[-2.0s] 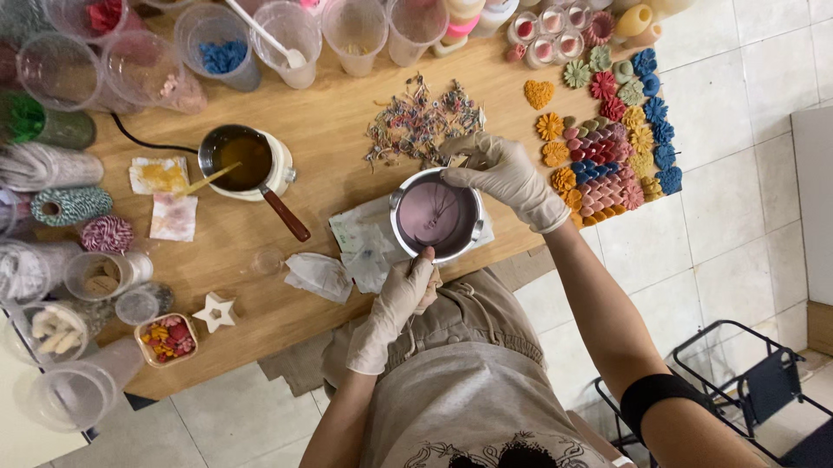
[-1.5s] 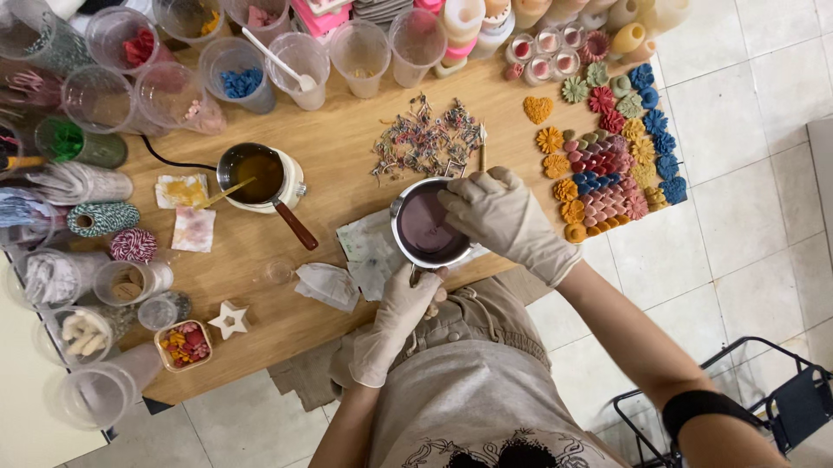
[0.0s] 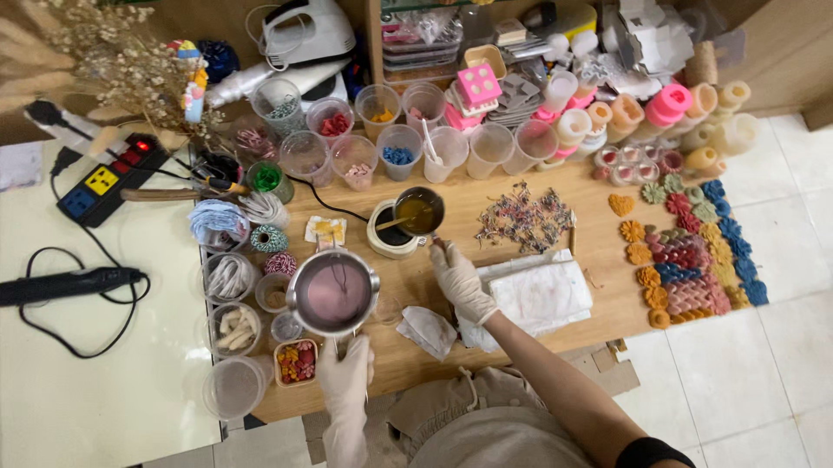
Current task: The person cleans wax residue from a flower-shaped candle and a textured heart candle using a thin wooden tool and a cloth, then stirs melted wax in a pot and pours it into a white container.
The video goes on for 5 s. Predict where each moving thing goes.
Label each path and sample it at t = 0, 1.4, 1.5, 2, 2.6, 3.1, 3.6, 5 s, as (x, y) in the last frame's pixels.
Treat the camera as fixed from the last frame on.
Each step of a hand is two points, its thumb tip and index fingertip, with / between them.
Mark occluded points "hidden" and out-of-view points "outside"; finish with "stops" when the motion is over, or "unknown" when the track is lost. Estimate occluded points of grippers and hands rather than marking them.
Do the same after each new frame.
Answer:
steel melting pot with pink wax: (333, 292) (368, 242) (356, 268) (365, 364) (372, 328) (378, 315) stops
small wooden-handled saucepan with yellow wax: (418, 211) (490, 180) (495, 183) (503, 197) (509, 200) (520, 205) (526, 205) (507, 203)
crumpled white wiping tissue: (427, 330) (427, 330) (427, 330) (427, 330) (427, 330) (422, 318) (412, 279) (399, 232)
left hand: (363, 337)/(360, 334) (380, 289)/(378, 284) (370, 311)/(365, 302) (380, 411)/(373, 406) (394, 363)/(390, 362) (445, 348)/(435, 326) (412, 294)/(416, 301) (403, 239)/(409, 233)
right hand: (434, 249)/(440, 251) (493, 224)/(491, 226) (500, 226)/(497, 227) (513, 243)/(512, 246) (522, 247)/(520, 249) (529, 250)/(527, 252) (537, 256)/(531, 258) (522, 252)/(516, 248)

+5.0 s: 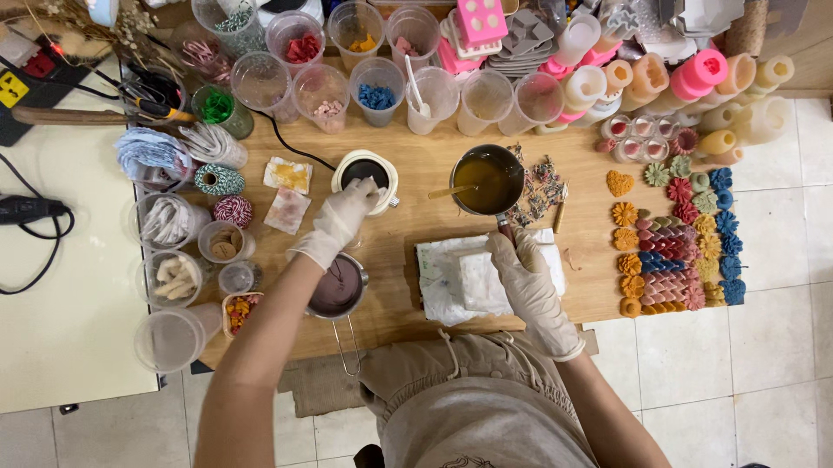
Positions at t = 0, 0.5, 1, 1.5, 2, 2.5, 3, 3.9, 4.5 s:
steel melting pot with pink wax: (336, 286) (336, 286) (336, 286) (336, 286) (336, 286) (331, 288) (322, 296) (360, 190) (369, 195)
small wooden-handled saucepan with yellow wax: (488, 181) (489, 179) (473, 182) (405, 183) (407, 163) (434, 167) (434, 153) (436, 163) (436, 163)
crumpled white wiping tissue: (371, 192) (354, 166) (368, 200) (370, 199) (312, 344) (326, 354) (341, 364) hidden hidden
left hand: (370, 203)/(378, 197) (357, 173)/(353, 169) (374, 204)/(370, 198) (375, 201)/(374, 199) (316, 334)/(301, 333) (366, 340)/(349, 346) (360, 351)/(349, 356) (381, 251)/(360, 259) (323, 317)/(332, 326)
right hand: (497, 241)/(491, 234) (497, 242)/(491, 238) (486, 242)/(481, 237) (424, 233)/(425, 235) (429, 212)/(425, 214) (456, 202)/(456, 203) (459, 185)/(459, 180) (417, 248)/(422, 236) (377, 216)/(380, 211)

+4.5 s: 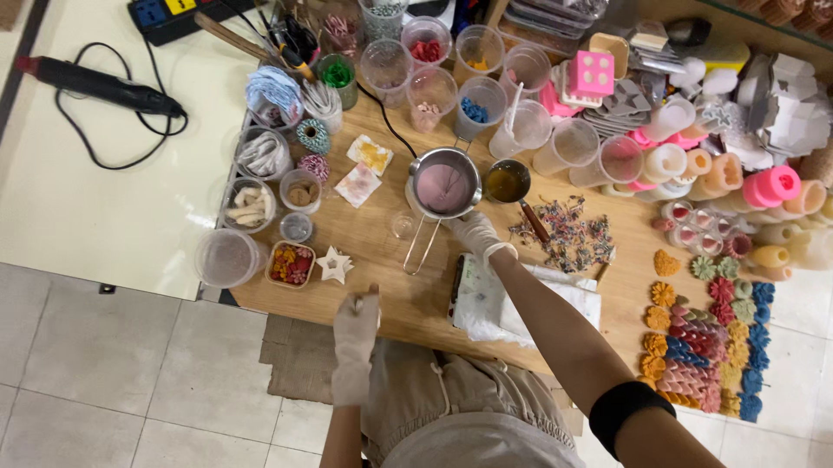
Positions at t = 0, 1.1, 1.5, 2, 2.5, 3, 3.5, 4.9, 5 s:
small wooden-handled saucepan with yellow wax: (506, 182) (506, 182) (506, 182) (506, 182) (506, 182) (506, 182) (506, 182) (532, 183) (544, 184)
crumpled white wiping tissue: hidden (564, 337) (612, 369) (641, 350) (623, 331) (631, 342) hidden (646, 336) (646, 336)
left hand: (374, 288)/(376, 301) (565, 338)/(567, 334) (614, 366)/(606, 365) (621, 418)/(614, 390) outside outside (547, 414)/(549, 382) (514, 231)/(511, 226) (521, 240)/(520, 229)
right hand: (442, 217)/(444, 214) (593, 366)/(593, 332) (658, 388)/(654, 377) (678, 380)/(673, 375) (650, 353)/(644, 354) (645, 363)/(638, 354) (631, 309)/(635, 313) (624, 232)/(616, 222) (615, 243)/(616, 228)

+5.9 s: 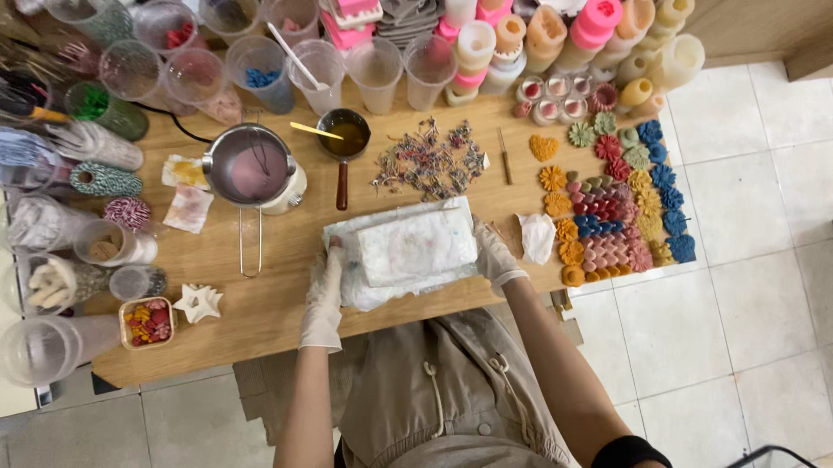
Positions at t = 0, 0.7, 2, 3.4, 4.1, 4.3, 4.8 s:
crumpled white wiping tissue: (536, 238) (517, 215) (416, 252) (466, 264) (479, 264) (392, 295) (413, 308)
left hand: (335, 245)/(329, 243) (320, 253)/(345, 259) (330, 279)/(318, 267) (335, 297)/(324, 283) (342, 302)/(375, 298) (378, 313)/(381, 307) (374, 317)/(375, 316)
right hand: (472, 224)/(463, 217) (528, 217)/(540, 196) (419, 251)/(415, 240) (456, 267)/(458, 265) (478, 268)/(473, 269) (403, 300)/(404, 294) (420, 321)/(409, 310)

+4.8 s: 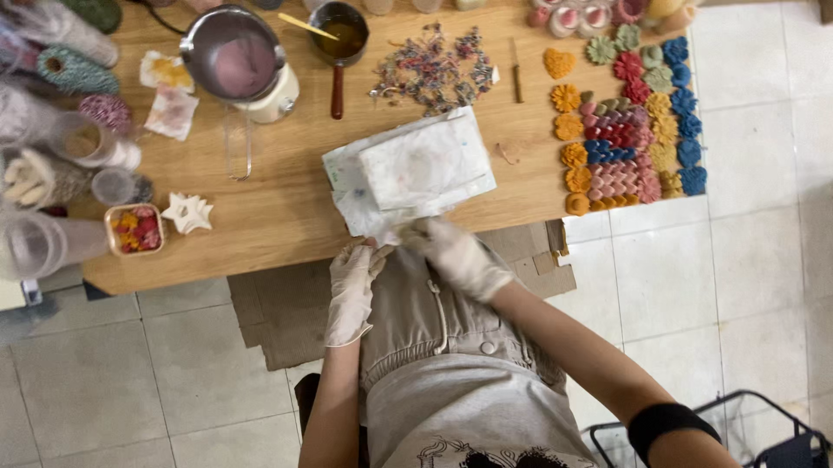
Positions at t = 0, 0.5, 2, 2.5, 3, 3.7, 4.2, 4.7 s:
crumpled white wiping tissue: (407, 235) (359, 219) (494, 160) (486, 134) (468, 92) (399, 114) (427, 121) (428, 112)
left hand: (366, 245)/(367, 244) (338, 242)/(353, 236) (329, 229)/(321, 229) (347, 211)/(330, 201) (369, 213)/(357, 192) (340, 205)/(324, 187) (337, 205)/(322, 182) (330, 207)/(316, 187)
right hand: (414, 247)/(404, 235) (355, 215)/(362, 213) (491, 165)/(489, 155) (481, 139)/(479, 134) (472, 102)/(464, 90) (410, 112)/(411, 112) (430, 126)/(429, 130) (434, 104)/(432, 107)

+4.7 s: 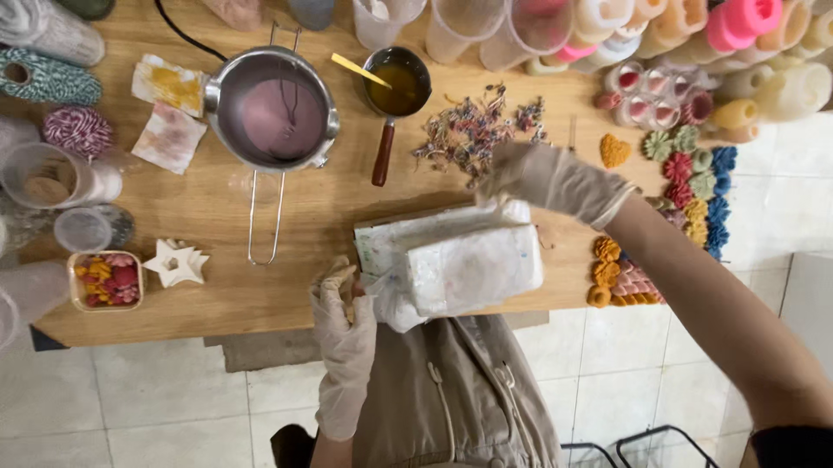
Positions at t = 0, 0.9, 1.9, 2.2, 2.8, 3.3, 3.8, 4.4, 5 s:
crumpled white wiping tissue: (489, 192) (403, 227) (374, 216) (347, 204) (352, 221) (354, 332) (467, 315) (569, 272) (517, 212)
flat block covered in stained paper towels: (450, 263) (450, 263) (450, 263) (450, 263) (450, 263) (450, 263) (450, 263) (457, 254) (440, 249)
left hand: (363, 294)/(350, 272) (360, 291)/(349, 269) (340, 287)/(333, 279) (371, 283)/(362, 275) (329, 274)/(335, 274) (307, 285)/(313, 280) (317, 283)/(317, 278) (367, 263)/(347, 246) (358, 240)/(359, 224)
right hand: (499, 186)/(495, 187) (412, 235)/(413, 233) (373, 215)/(383, 214) (356, 211)/(362, 202) (358, 239)/(357, 235) (362, 363)/(356, 356) (457, 325)/(449, 313) (586, 283)/(590, 268) (509, 246)/(508, 241)

